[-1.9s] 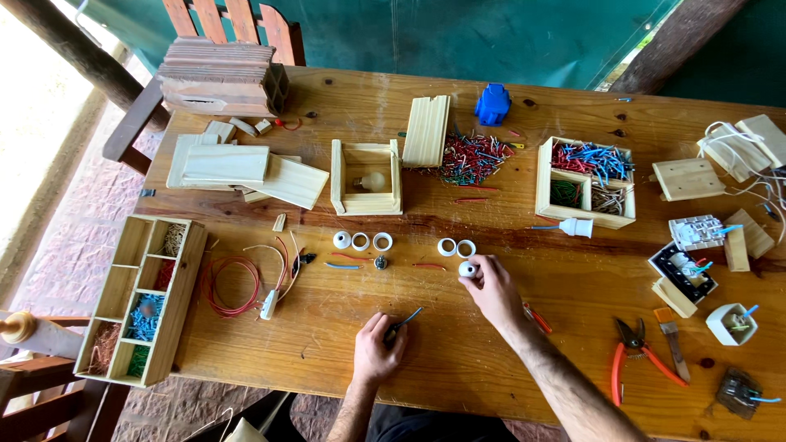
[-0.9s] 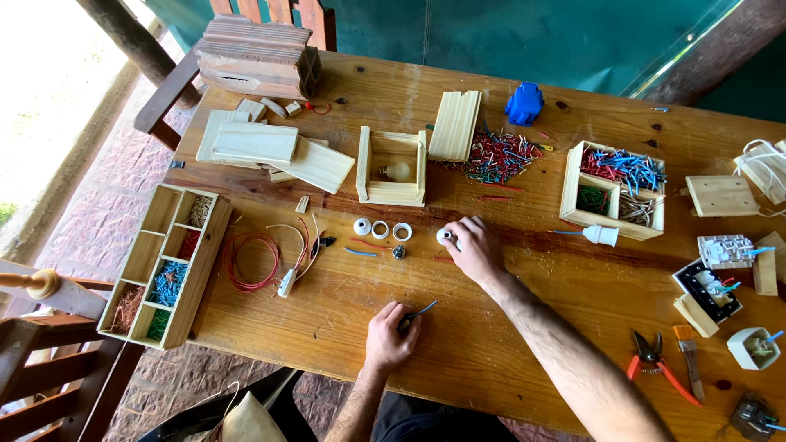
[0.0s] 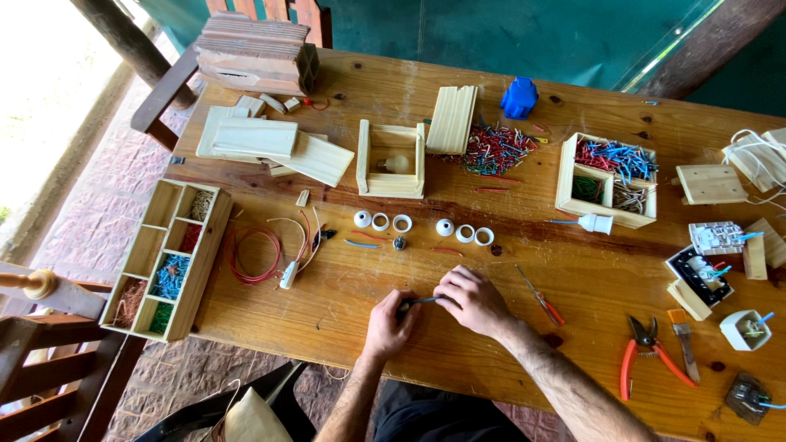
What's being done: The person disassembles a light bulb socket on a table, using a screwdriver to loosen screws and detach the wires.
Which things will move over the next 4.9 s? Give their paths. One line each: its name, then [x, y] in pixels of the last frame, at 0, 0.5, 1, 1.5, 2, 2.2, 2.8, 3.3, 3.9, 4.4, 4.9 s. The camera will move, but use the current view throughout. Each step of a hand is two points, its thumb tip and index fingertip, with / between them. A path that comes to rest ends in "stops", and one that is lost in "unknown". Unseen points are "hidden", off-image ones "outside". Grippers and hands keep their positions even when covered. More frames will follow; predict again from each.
short blue wire: [426, 300] [448, 289] [448, 300] [448, 300] [452, 301] [451, 309] [453, 305] [449, 288] [441, 255] stops
black and metal socket core: [404, 307] [400, 312] [413, 308] [419, 305] [418, 303] [418, 303] [417, 301] [417, 294] [397, 284] [398, 276] [459, 289]
left hand: [418, 305]/[416, 298] [418, 305]/[417, 294] [435, 306]/[434, 299] [433, 301]/[430, 299] [436, 301]/[434, 303] [432, 295]/[432, 300] [434, 295]/[435, 300] [433, 287]/[431, 287] [408, 283]/[409, 270] [401, 281]/[400, 263] [460, 300]/[454, 283]
right hand: [436, 300]/[437, 297] [458, 290]/[458, 287] [459, 300]/[457, 299] [462, 305]/[460, 302] [469, 301]/[468, 300] [466, 313]/[466, 313] [474, 309]/[473, 311] [466, 292]/[465, 290] [453, 261]/[454, 257] [453, 285]/[455, 279] [468, 296]/[467, 280]

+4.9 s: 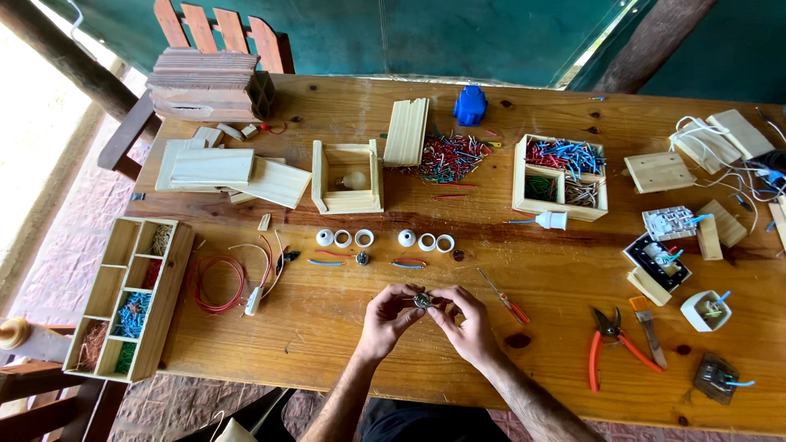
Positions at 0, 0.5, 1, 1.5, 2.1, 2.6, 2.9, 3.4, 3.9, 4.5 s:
black and metal socket core: [422, 301] [441, 305] [453, 318] [443, 312] [426, 309] [433, 302] [440, 271] [440, 264] stops
left hand: [426, 311]/[418, 295] [442, 314]/[438, 300] [456, 327]/[449, 316] [444, 319]/[439, 310] [424, 317]/[423, 303] [425, 315]/[421, 306] [397, 312]/[395, 307] stops
right hand: [431, 307]/[429, 291] [450, 310]/[447, 296] [457, 324]/[456, 308] [440, 322]/[446, 302] [431, 317]/[430, 301] [430, 312]/[433, 289] [437, 282]/[439, 263] [438, 275]/[439, 255] [513, 257]/[518, 246] [548, 239]/[555, 238]

